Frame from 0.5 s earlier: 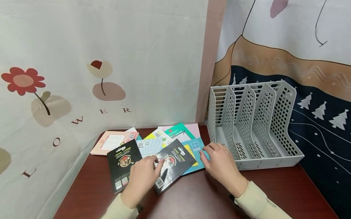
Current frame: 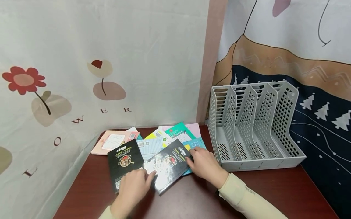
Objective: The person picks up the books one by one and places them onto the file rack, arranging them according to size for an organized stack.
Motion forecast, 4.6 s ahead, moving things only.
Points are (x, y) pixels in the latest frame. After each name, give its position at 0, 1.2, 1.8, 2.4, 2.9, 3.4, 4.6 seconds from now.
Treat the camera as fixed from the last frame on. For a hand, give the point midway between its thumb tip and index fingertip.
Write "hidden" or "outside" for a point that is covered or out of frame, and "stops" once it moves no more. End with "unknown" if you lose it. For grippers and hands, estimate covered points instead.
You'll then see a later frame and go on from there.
black book with round cover picture: (168, 165) (169, 167) (186, 142) (195, 136) (194, 154) (192, 154) (201, 142)
left hand: (145, 178) (148, 180) (158, 142) (173, 132) (182, 139) (187, 146) (187, 133)
right hand: (183, 157) (178, 148) (199, 131) (208, 128) (198, 136) (197, 134) (202, 130)

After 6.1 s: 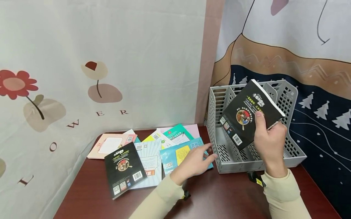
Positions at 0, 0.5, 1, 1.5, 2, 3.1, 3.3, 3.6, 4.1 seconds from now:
black book with round cover picture: (250, 114) (225, 127) (220, 128) stops
left hand: (210, 150) (216, 153) (216, 153) (217, 154) (218, 155) (205, 153) (194, 152) (173, 153) (141, 161)
right hand: (250, 110) (221, 122) (212, 124) (211, 123) (212, 127) (209, 142) (202, 145) (195, 150) (185, 160)

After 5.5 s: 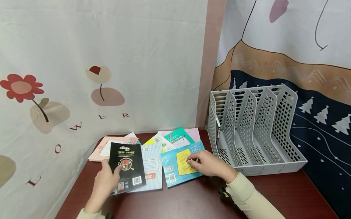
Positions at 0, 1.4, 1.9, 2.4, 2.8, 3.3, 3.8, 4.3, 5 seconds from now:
black book with round cover picture: (127, 167) (188, 156) (194, 151) (210, 143) (231, 140) (243, 142) (241, 133) (226, 129) (221, 129)
left hand: (109, 164) (173, 145) (180, 140) (183, 140) (194, 145) (210, 153) (215, 155) (217, 156) (217, 157)
right hand: (182, 163) (193, 143) (198, 141) (214, 136) (236, 127) (248, 127) (245, 119) (227, 119) (218, 124)

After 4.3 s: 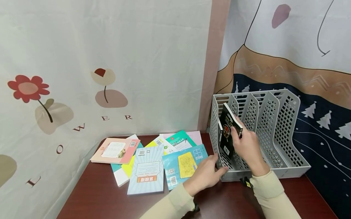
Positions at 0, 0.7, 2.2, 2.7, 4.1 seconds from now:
black book with round cover picture: (229, 132) (223, 131) (223, 132) (223, 126) (223, 126)
left hand: (219, 159) (219, 160) (219, 161) (217, 163) (164, 166)
right hand: (229, 122) (220, 127) (216, 134) (222, 143) (198, 151)

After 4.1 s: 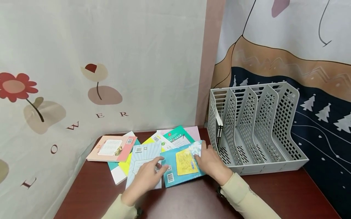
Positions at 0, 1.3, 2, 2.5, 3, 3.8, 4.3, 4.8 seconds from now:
blue book with yellow panel: (186, 162) (191, 160) (188, 152) (195, 151) (207, 149) (263, 140) (261, 129) (247, 121)
left hand: (162, 164) (181, 154) (175, 146) (179, 145) (186, 150) (209, 153) (217, 152) (217, 153)
right hand: (196, 148) (194, 137) (200, 131) (193, 138) (206, 143) (261, 130) (260, 124) (246, 121)

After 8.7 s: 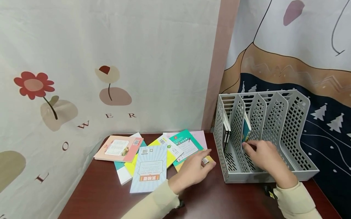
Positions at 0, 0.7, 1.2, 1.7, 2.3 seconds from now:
left hand: (209, 157) (160, 155) (137, 162) (133, 165) (138, 168)
right hand: (238, 145) (193, 161) (165, 173) (159, 175) (155, 171)

